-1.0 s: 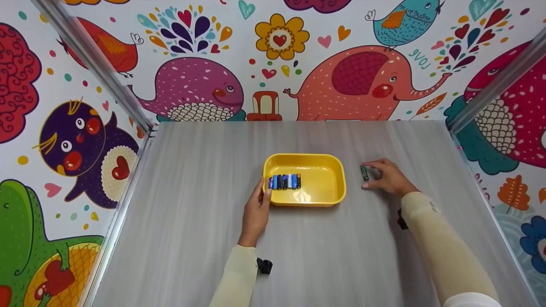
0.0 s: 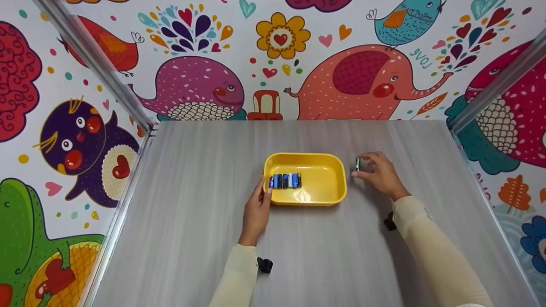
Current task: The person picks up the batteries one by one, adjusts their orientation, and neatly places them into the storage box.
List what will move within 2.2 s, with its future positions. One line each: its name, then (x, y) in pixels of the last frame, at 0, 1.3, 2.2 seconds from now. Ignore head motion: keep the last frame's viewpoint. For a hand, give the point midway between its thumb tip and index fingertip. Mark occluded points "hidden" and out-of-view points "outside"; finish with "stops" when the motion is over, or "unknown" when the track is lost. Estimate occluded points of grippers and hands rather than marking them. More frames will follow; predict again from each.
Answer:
green and black battery: (357, 165) (306, 168) (302, 178)
right hand: (354, 170) (302, 174) (299, 183)

